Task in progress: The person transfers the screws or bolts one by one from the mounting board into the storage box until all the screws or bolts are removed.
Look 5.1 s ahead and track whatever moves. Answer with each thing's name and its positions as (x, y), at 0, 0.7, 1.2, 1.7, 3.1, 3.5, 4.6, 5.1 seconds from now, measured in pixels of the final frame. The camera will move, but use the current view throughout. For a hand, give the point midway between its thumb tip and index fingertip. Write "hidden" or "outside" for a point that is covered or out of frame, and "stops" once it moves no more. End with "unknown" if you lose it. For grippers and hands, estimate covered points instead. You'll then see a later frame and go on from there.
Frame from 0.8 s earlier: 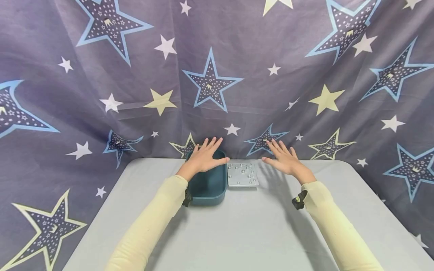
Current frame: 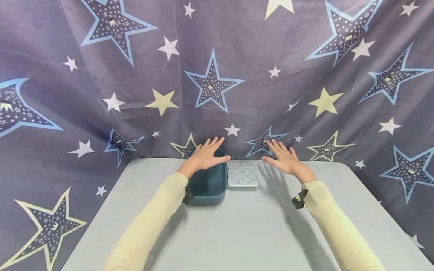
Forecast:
right hand: (259, 148) (250, 142) (247, 144) (241, 151) (238, 169) (238, 170) (233, 181) (232, 182)

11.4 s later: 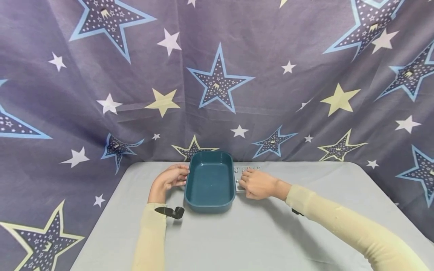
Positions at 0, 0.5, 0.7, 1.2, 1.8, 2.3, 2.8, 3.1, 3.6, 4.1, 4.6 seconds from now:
small silver screw: hidden hidden hidden hidden (243, 187) (244, 186) (243, 185) (243, 183) (240, 175) (229, 163) (216, 157)
right hand: (240, 186) (241, 186) (240, 186) (241, 185) (242, 184) (242, 184) (242, 182) (242, 179) (239, 169) (228, 160) (215, 155)

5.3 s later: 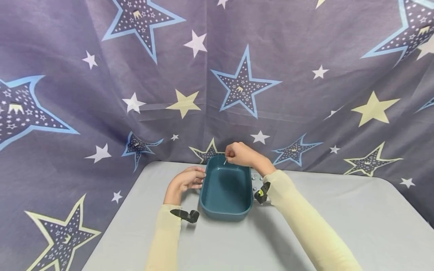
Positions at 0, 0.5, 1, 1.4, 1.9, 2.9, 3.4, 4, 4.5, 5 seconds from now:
small silver screw: (226, 162) (222, 164) (219, 170) (218, 171) (218, 173) (215, 179) stops
right hand: (223, 159) (220, 161) (218, 165) (218, 165) (218, 167) (213, 176) (213, 175) (211, 175) stops

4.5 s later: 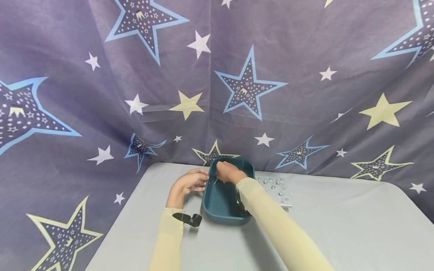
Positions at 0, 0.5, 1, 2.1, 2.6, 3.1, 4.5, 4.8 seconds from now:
right hand: (213, 177) (212, 176) (213, 176) (241, 171) (256, 179) (272, 185) (280, 197) (280, 197)

